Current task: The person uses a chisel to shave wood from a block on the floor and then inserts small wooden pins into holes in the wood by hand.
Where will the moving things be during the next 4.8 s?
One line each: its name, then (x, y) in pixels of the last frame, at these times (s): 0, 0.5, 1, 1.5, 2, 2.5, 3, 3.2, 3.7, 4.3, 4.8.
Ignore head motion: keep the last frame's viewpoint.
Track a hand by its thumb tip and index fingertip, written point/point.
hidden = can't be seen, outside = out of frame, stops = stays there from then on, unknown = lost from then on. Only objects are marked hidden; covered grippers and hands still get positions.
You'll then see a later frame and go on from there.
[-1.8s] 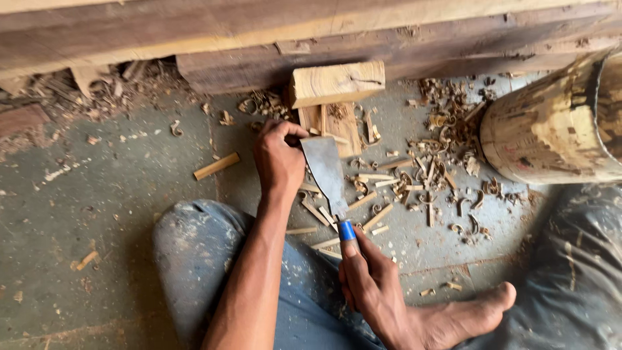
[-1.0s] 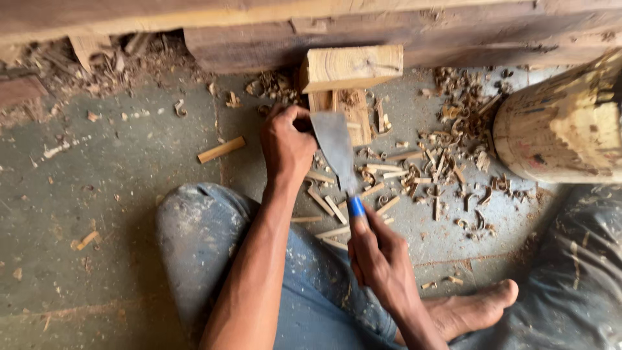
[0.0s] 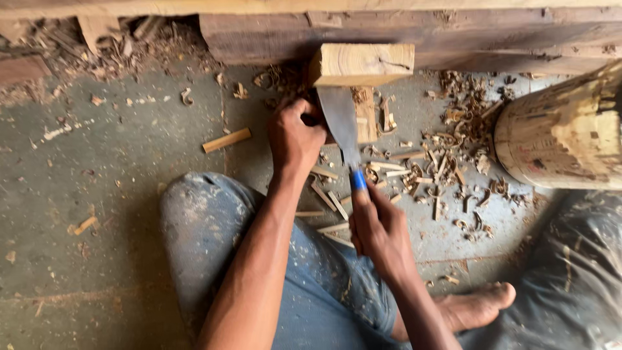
wide chisel with blue-collared handle: (353, 158) (350, 166) (377, 204) (378, 209) (357, 197) (357, 183) (370, 181) (379, 187) (371, 181) (367, 181) (356, 146)
thin pale wooden pin: (350, 120) (347, 129) (346, 122) (345, 123) (346, 124) (349, 121) (341, 118) (342, 119) (342, 120) (342, 122) (337, 110)
left hand: (316, 134)/(316, 125) (314, 135)/(313, 121) (333, 128)/(331, 117) (332, 128)/(326, 128) (306, 130)/(319, 124) (319, 125)/(316, 120) (323, 125)/(314, 120) (333, 124)/(315, 114) stops
right hand: (358, 198)/(349, 203) (363, 197)/(351, 208) (387, 244)/(377, 227) (386, 248)/(378, 230) (371, 233)/(360, 219) (367, 220)/(358, 206) (377, 216)/(380, 199) (383, 228)/(389, 209) (376, 222)/(385, 202) (367, 211)/(373, 193) (354, 191)/(354, 181)

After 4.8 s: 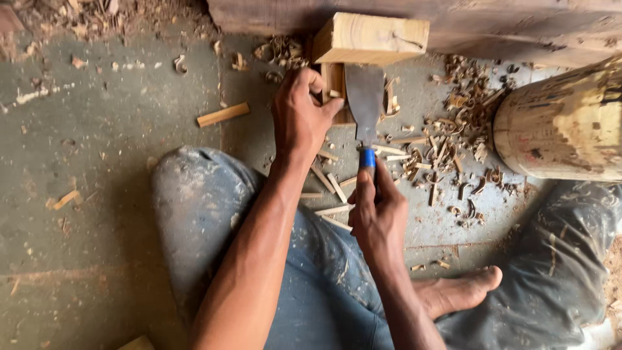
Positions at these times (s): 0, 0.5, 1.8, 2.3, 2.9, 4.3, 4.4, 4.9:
wide chisel with blue-collared handle: (366, 136) (364, 162) (363, 194) (355, 185) (359, 188) (353, 167) (351, 149) (372, 208)
thin pale wooden pin: (346, 97) (346, 105) (353, 111) stops
left hand: (340, 110)/(320, 100) (337, 109)/(321, 96) (323, 116)/(333, 110) (317, 105)/(328, 107) (315, 108)/(325, 104) (309, 110)/(320, 93) (315, 115)/(319, 103) (336, 113)/(335, 104)
right hand: (363, 183)/(360, 172) (363, 199)/(369, 182) (379, 240)/(366, 217) (374, 227)/(353, 211) (373, 219)/(352, 210) (360, 186)/(344, 181) (359, 188)/(344, 199) (382, 246)/(369, 225)

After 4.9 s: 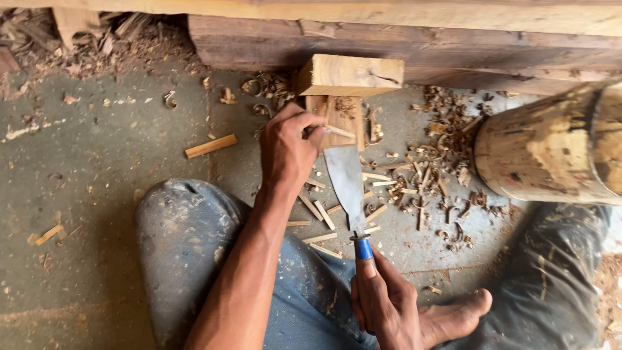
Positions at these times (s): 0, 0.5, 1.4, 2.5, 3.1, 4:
wide chisel with blue-collared handle: (358, 224) (362, 219) (354, 183) (356, 181) (347, 160) (362, 163)
right hand: (368, 261)/(356, 240) (373, 259)/(362, 241) (360, 219)/(362, 200) (358, 222)/(362, 205) (351, 202)/(345, 196) (365, 197)/(362, 183)

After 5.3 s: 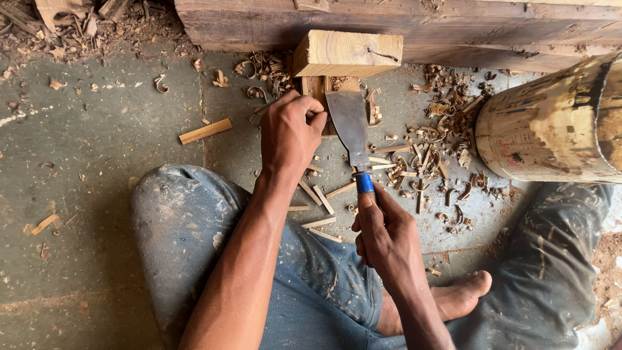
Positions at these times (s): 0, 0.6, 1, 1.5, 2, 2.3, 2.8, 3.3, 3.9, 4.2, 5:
wide chisel with blue-collared handle: (359, 160) (360, 164) (363, 192) (358, 179) (346, 145) (348, 153) (342, 144) (344, 156) (339, 149) (346, 158) (349, 153)
left hand: (324, 116)/(318, 114) (321, 114)/(309, 106) (327, 117)/(306, 107) (322, 125)/(308, 107) (322, 117)/(305, 103) (319, 118)/(304, 101) (321, 119)/(305, 101) (319, 120)/(299, 91) (312, 125)/(298, 92) (312, 121)/(296, 89) (316, 114)/(299, 90)
right hand: (366, 196)/(360, 182) (366, 202)/(367, 184) (368, 226)/(370, 210) (359, 211)/(361, 194) (349, 191)/(355, 176) (349, 190)/(354, 173) (345, 184)/(346, 170) (342, 192)/(353, 176) (339, 183)/(345, 175) (351, 189)/(340, 197) (362, 185)/(348, 204)

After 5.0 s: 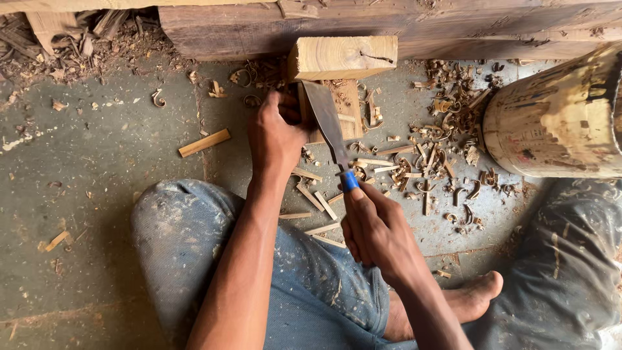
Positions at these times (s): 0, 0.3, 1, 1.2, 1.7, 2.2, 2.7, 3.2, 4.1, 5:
wide chisel with blue-collared handle: (341, 159) (349, 178) (345, 166) (347, 167) (385, 216) (365, 204) (368, 189) (358, 187) (351, 188) (349, 197)
left hand: (310, 119)/(292, 96) (301, 122)/(295, 106) (300, 123)/(293, 105) (298, 124)/(297, 103) (314, 118)/(314, 112) (319, 118)/(312, 118) (317, 118)/(312, 115) (314, 119)/(305, 110) (313, 117)/(303, 110) (309, 116)/(302, 111)
right hand: (355, 193)/(343, 212) (361, 205)/(352, 228) (356, 192)/(342, 206) (354, 192)/(343, 204) (392, 243)/(377, 241) (374, 239)/(361, 231) (370, 232)/(373, 210) (363, 232)/(369, 204) (353, 236)/(362, 211) (347, 232)/(356, 209)

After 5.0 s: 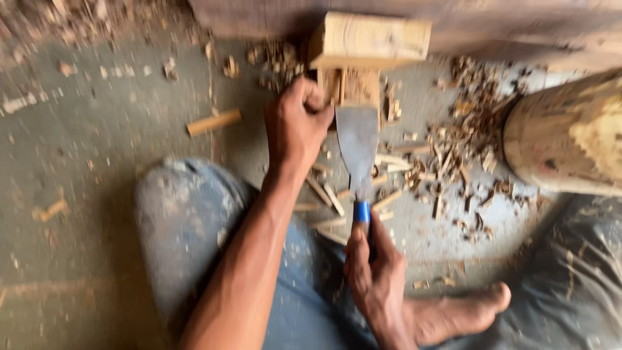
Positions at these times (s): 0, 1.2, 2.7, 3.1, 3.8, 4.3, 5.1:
wide chisel with blue-collared handle: (362, 188) (368, 178) (356, 185) (352, 177) (346, 174) (354, 148) (382, 172)
thin pale wooden pin: (353, 106) (359, 91) (346, 107) (357, 91) (355, 94) (359, 93) (353, 90)
left hand: (327, 98)/(320, 91) (334, 97)/(321, 90) (327, 88)/(317, 84) (306, 94)/(317, 89) (298, 87)/(312, 86) (327, 94)/(316, 83) (338, 95)/(317, 83)
right hand: (358, 224)/(368, 201) (363, 225)/(373, 201) (349, 205)/(349, 187) (354, 215)/(341, 213) (354, 212)/(340, 212) (358, 181)/(347, 196) (378, 228)/(395, 197)

